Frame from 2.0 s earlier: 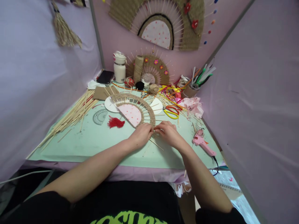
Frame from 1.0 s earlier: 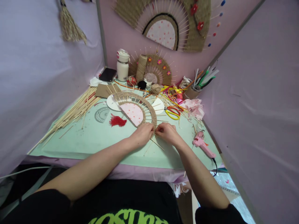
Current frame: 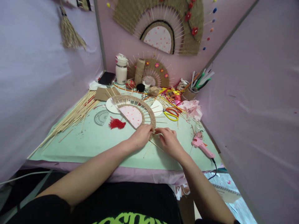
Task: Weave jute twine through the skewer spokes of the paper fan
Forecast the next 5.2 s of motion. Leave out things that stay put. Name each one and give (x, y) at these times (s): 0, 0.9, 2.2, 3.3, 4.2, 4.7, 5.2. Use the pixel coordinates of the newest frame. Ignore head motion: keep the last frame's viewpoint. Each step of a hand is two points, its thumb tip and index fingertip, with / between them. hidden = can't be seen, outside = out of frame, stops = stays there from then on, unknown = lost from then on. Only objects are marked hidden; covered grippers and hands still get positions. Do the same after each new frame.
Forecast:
paper fan with skewer spokes, jute weave and red tassel: (134, 112) (136, 111) (134, 102) stops
left hand: (151, 131)/(154, 134) (155, 136)/(156, 129) (150, 120)/(154, 113) (148, 117)/(151, 116) stops
right hand: (162, 137)/(153, 131) (177, 142)/(173, 142) (154, 117)/(153, 116) (152, 119)/(152, 118) (153, 117)/(153, 118) (153, 120)/(162, 114) (155, 119)/(170, 109)

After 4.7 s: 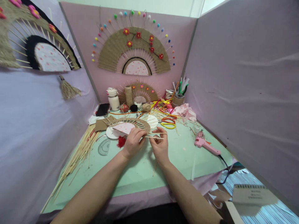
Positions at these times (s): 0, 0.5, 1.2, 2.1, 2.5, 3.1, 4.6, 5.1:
paper fan with skewer spokes, jute weave and red tassel: (128, 126) (129, 126) (129, 126) (130, 126) (136, 115) (131, 117) (141, 119) (137, 126)
left hand: (145, 136)/(148, 133) (146, 136)/(148, 133) (146, 136)/(149, 134) (148, 138)/(151, 136) (141, 134)/(140, 127) (129, 123)/(129, 120) (137, 125)/(140, 125) (137, 131)/(138, 131)
right hand: (150, 136)/(157, 128) (151, 135)/(162, 121) (151, 135)/(162, 123) (148, 127)/(145, 127) (154, 127)/(151, 120) (155, 127)/(149, 122) (155, 129)/(156, 128) (153, 155)/(153, 157)

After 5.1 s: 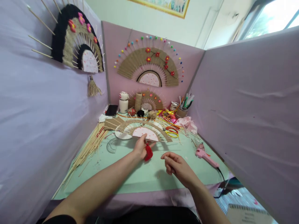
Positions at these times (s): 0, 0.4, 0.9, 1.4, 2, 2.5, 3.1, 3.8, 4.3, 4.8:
paper fan with skewer spokes, jute weave and red tassel: (145, 130) (148, 137) stops
left hand: (147, 134)/(147, 134) (150, 140)/(152, 140) (165, 155)/(171, 164) (166, 176)/(176, 178) (154, 149)/(156, 145) (150, 147)/(155, 144) (151, 147)/(156, 142) (154, 148)/(155, 146) (154, 147)/(153, 142) (154, 148)/(155, 146)
right hand: (164, 156)/(162, 159) (180, 158)/(177, 159) (188, 155)/(185, 155) (185, 141)/(184, 148) (176, 139)/(174, 140) (175, 140)/(172, 142) (156, 125)/(155, 125) (128, 110)/(129, 108) (127, 109)/(128, 108) unknown

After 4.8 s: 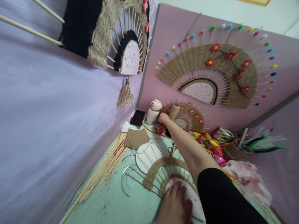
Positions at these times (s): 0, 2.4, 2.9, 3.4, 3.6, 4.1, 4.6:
paper fan with skewer spokes, jute weave and red tassel: (179, 183) (179, 183) (179, 183) (179, 183) (179, 183) (183, 180) (191, 173)
left hand: (188, 206)/(188, 200) (229, 160)/(263, 183) outside outside outside (181, 221)/(179, 214) (197, 205)/(195, 200)

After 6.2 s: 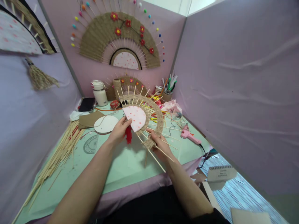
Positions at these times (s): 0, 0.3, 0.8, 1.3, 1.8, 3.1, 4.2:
paper fan with skewer spokes, jute weave and red tassel: (139, 116) (146, 115) (120, 111) (123, 113) (126, 113) (132, 112) (126, 111)
left hand: (132, 119)/(131, 116) (135, 120)/(137, 129) (127, 118)/(138, 118) (132, 121)/(143, 121) (135, 124)/(147, 124) (142, 133)/(149, 128) (137, 136)/(145, 129)
right hand: (151, 131)/(146, 129) (153, 130)/(150, 126) (157, 136)/(155, 131) (157, 135)/(157, 132) (155, 137)/(156, 135) (150, 141)/(149, 140) (163, 138)/(162, 138)

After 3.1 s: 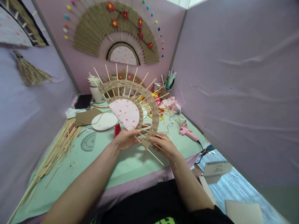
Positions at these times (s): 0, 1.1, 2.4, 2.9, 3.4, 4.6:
paper fan with skewer spokes, jute weave and red tassel: (129, 108) (123, 107) (129, 108) stops
left hand: (140, 130)/(147, 125) (135, 133)/(143, 126) (144, 138)/(147, 123) (145, 139)/(146, 127) stops
right hand: (148, 138)/(147, 137) (162, 134)/(160, 135) (156, 135)/(154, 136) (154, 137)/(152, 138) (150, 140)/(149, 142) (154, 139)/(152, 141)

